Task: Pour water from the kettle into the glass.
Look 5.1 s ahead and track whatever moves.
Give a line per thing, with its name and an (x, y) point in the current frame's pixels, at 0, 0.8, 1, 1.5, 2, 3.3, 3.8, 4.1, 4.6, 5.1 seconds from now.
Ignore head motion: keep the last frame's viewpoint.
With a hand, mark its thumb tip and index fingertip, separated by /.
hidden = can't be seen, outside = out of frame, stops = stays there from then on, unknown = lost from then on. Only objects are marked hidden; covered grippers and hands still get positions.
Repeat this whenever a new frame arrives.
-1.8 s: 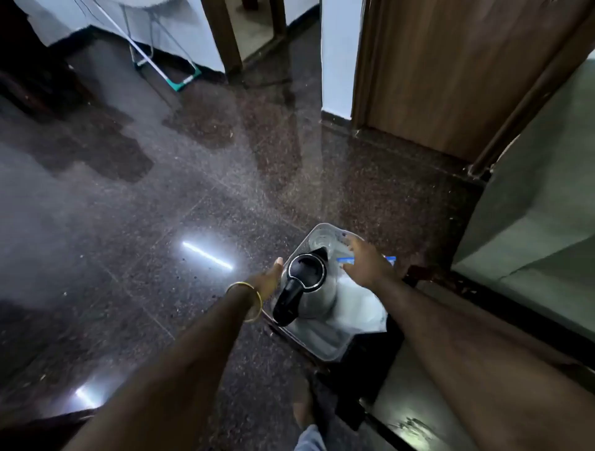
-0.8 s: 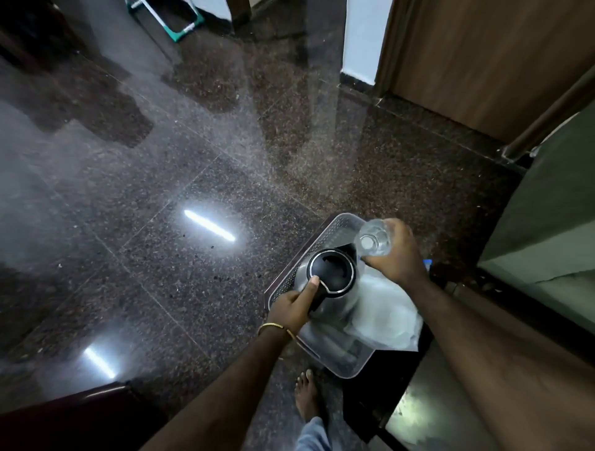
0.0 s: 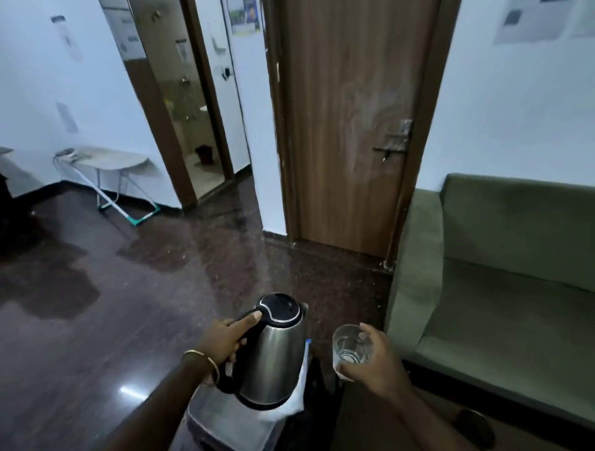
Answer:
steel electric kettle: (272, 353) (365, 352) (352, 340) (349, 332) (393, 337) (414, 322) (413, 320) (411, 319) (408, 316) (400, 320)
clear drinking glass: (351, 350) (437, 365) (432, 365) (426, 368) (447, 370) (446, 367) (441, 366) (438, 366) (434, 366) (432, 368)
left hand: (261, 316)/(247, 339) (406, 300)/(361, 308) (407, 299)/(363, 301) (419, 315)/(375, 299) (466, 321)/(420, 298) (477, 322)/(437, 293) (475, 319)/(440, 291) (471, 318)/(436, 289) (463, 315)/(432, 287) (457, 317)/(417, 289)
right hand: (339, 372)/(359, 326) (416, 382)/(442, 345) (406, 376)/(436, 350) (402, 381)/(434, 352) (423, 385)/(452, 351) (424, 388)/(451, 357) (421, 387)/(447, 360) (418, 390)/(442, 359) (411, 390)/(437, 358) (412, 389)/(437, 360)

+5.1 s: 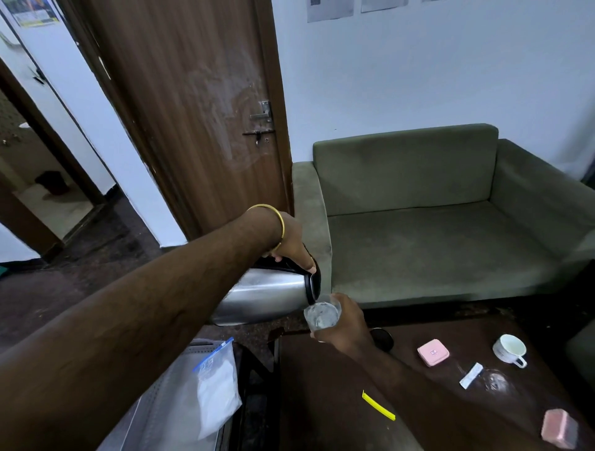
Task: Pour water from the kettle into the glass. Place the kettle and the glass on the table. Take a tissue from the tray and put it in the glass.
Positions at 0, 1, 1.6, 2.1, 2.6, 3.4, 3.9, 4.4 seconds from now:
steel electric kettle: (267, 292) (293, 314) (305, 337) (308, 345) (306, 347) (305, 353) stops
clear drinking glass: (323, 314) (339, 314) (344, 345) (345, 353) stops
left hand: (316, 269)/(281, 258) (293, 300)/(274, 304) (307, 344)/(298, 358) (312, 355)/(306, 366) (314, 361)/(305, 373) (235, 352)/(209, 326) (168, 395)/(152, 384) (199, 418)/(196, 432)
right hand: (312, 339)/(326, 306) (328, 328)/(346, 308) (334, 355)/(347, 336) (337, 366)/(348, 344) (333, 369)/(354, 340) (287, 345)/(294, 309) (221, 374)/(224, 339) (219, 380)/(232, 361)

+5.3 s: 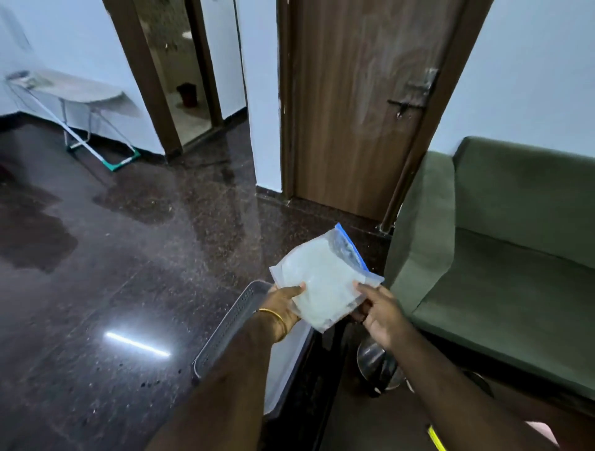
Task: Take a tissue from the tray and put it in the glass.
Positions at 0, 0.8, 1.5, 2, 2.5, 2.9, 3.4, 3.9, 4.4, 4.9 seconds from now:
clear bag with blue zipper: (325, 277) (483, 273) outside (594, 325) (483, 376) (432, 422) (396, 443) (400, 443) (410, 448) (410, 448)
white tissue: (319, 279) (471, 273) (592, 307) (577, 317) (475, 372) (436, 424) outside outside (489, 432) outside
left hand: (308, 289)/(307, 277) (451, 270)/(439, 256) (586, 292)/(572, 271) (542, 295)/(534, 280) (450, 351)/(446, 341) (393, 415)/(400, 401) (368, 434)/(367, 425) (392, 441)/(375, 422) (460, 392)/(464, 411) (586, 403)/(565, 386)
right hand: (351, 287)/(354, 282) (577, 291)/(579, 304) outside outside (516, 358)/(501, 342) (463, 425)/(455, 418) outside outside (501, 435)/(493, 423) outside

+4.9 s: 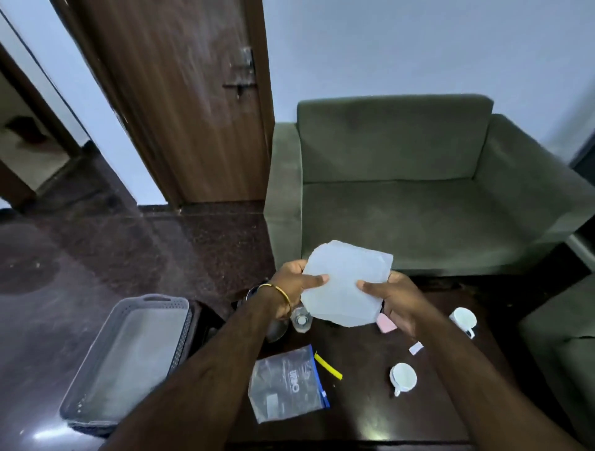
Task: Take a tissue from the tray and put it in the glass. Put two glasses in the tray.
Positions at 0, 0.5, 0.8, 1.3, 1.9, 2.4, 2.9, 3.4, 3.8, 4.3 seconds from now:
white tissue: (345, 283) (374, 265) (385, 262) (372, 257) (359, 247) (356, 287) (344, 306) stops
left hand: (328, 281)/(325, 275) (360, 256)/(354, 252) (362, 261)/(364, 253) (350, 238)/(349, 244) (334, 253)/(341, 236) (331, 292)/(332, 282) (335, 315)/(339, 309) (346, 319)/(336, 297) (405, 340)/(396, 319) (409, 394)/(406, 366)
right hand: (358, 285)/(355, 271) (404, 269)/(395, 258) (418, 263)/(411, 249) (403, 243)/(396, 236) (377, 246)/(376, 239) (379, 287)/(371, 282) (353, 299)/(350, 300) (353, 294)/(356, 297) (406, 320)/(419, 306) (441, 358)/(441, 341)

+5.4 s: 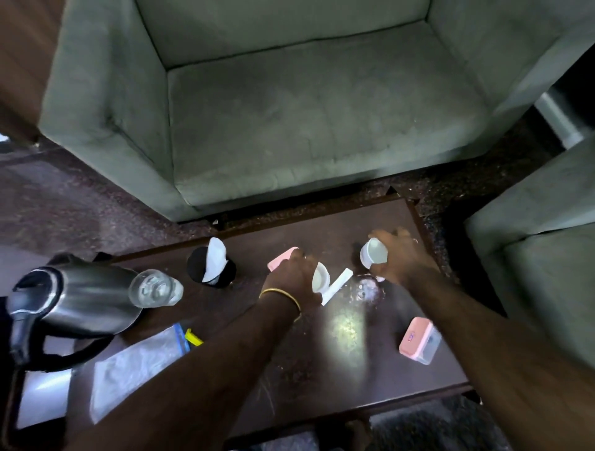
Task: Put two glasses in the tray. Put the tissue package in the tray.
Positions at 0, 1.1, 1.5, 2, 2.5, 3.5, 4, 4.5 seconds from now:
white mug: (319, 278) (1, 347) outside outside outside outside outside outside
white mug: (375, 254) (70, 342) outside outside outside outside stops
left hand: (319, 296)/(311, 265) (1, 388)/outside outside outside outside outside outside outside/(6, 421)
right hand: (371, 272)/(371, 238) (16, 404)/(81, 326) outside outside outside outside outside (138, 409)/(149, 377)

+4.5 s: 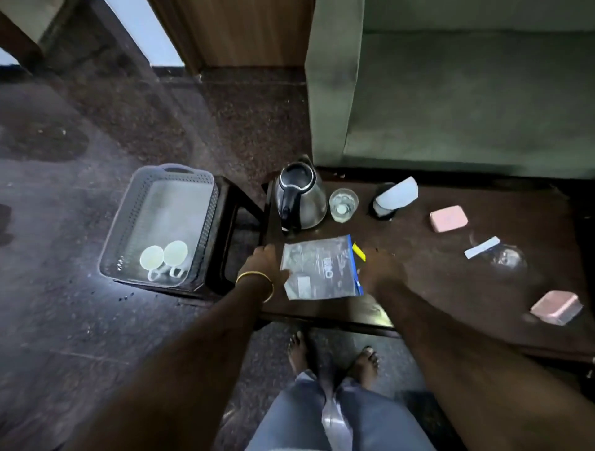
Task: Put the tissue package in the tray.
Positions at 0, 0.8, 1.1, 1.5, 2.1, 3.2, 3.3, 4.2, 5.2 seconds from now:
clear bag with blue zipper: (321, 268) (320, 267) (328, 246) (390, 108) hidden outside outside (83, 32) (186, 203)
left hand: (290, 273)/(272, 250) (278, 271)/(281, 267) (275, 244)/(276, 242) (282, 129)/(286, 117) unknown
right hand: (365, 269)/(368, 253) (345, 268)/(352, 271) (365, 251)/(371, 256) (482, 108)/(480, 96) unknown

